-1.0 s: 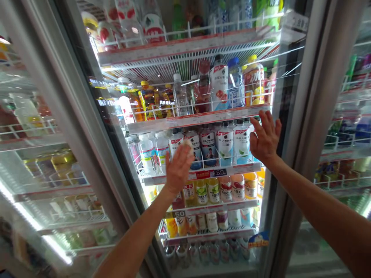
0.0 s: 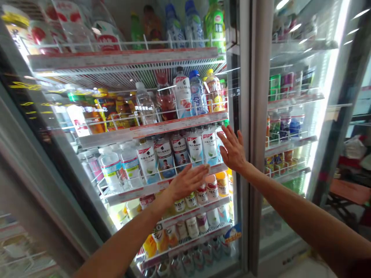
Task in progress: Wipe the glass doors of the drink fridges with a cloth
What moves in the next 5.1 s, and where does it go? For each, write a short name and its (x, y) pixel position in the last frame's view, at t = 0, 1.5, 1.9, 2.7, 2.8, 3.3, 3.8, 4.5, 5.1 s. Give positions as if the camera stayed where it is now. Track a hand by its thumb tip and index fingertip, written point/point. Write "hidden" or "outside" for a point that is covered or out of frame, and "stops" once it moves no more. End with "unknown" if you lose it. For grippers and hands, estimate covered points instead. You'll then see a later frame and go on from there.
small crumpled beige cloth: (206, 169) (222, 67) (228, 79) (153, 45) (142, 62) (215, 51) (207, 44) (129, 57) outside
left hand: (200, 176)/(207, 172) (217, 85)/(226, 79) (218, 85)/(230, 80) (155, 78)/(150, 53) (146, 87)/(134, 60) (73, 113)/(48, 91) (76, 114)/(46, 90) (72, 114)/(45, 90) outside
right hand: (222, 145)/(218, 130) (241, 119)/(247, 97) (231, 101)/(236, 77) (160, 81)/(150, 57) (144, 73)/(139, 52) (202, 66)/(209, 45) (193, 65)/(197, 41) (138, 82)/(132, 58) (38, 128)/(3, 113)

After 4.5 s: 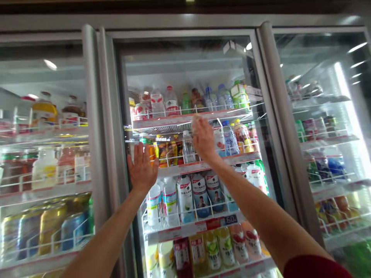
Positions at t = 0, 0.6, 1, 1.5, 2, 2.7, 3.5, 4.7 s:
small crumpled beige cloth: (197, 124) (123, 158) (180, 130) (209, 140) (251, 150) (174, 196) (260, 192) (212, 223)
left hand: (157, 158)/(148, 144) (124, 178)/(114, 160) (141, 173)/(132, 156) (163, 177)/(155, 160) (178, 188)/(168, 173) (168, 214)/(156, 198) (170, 236)/(161, 218) (165, 273)/(154, 252)
right hand: (199, 137)/(198, 123) (138, 167)/(126, 158) (179, 146)/(176, 133) (207, 155)/(206, 142) (244, 165)/(246, 153) (185, 208)/(179, 197) (251, 206)/(253, 192) (214, 242)/(210, 227)

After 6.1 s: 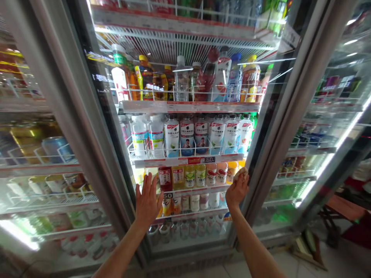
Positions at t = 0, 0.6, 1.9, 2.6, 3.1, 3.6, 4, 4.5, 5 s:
small crumpled beige cloth: (241, 175) (212, 161) (160, 132) (182, 135) (207, 128) (233, 122) (258, 103) (236, 117) (233, 107)
left hand: (162, 191)/(157, 177) (151, 187)/(142, 174) (134, 181)/(127, 166) (152, 159)/(145, 143) (150, 149)/(147, 133) stops
right hand: (232, 183)/(238, 173) (206, 173)/(208, 162) (168, 150)/(158, 138) (188, 148)/(179, 139) unknown

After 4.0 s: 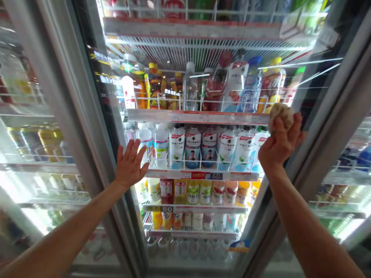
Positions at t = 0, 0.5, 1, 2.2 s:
small crumpled beige cloth: (281, 118) (250, 135) (247, 123) (219, 99)
right hand: (269, 141)/(271, 124) (244, 153)/(239, 138) (249, 141)/(243, 126) (223, 123)/(211, 110)

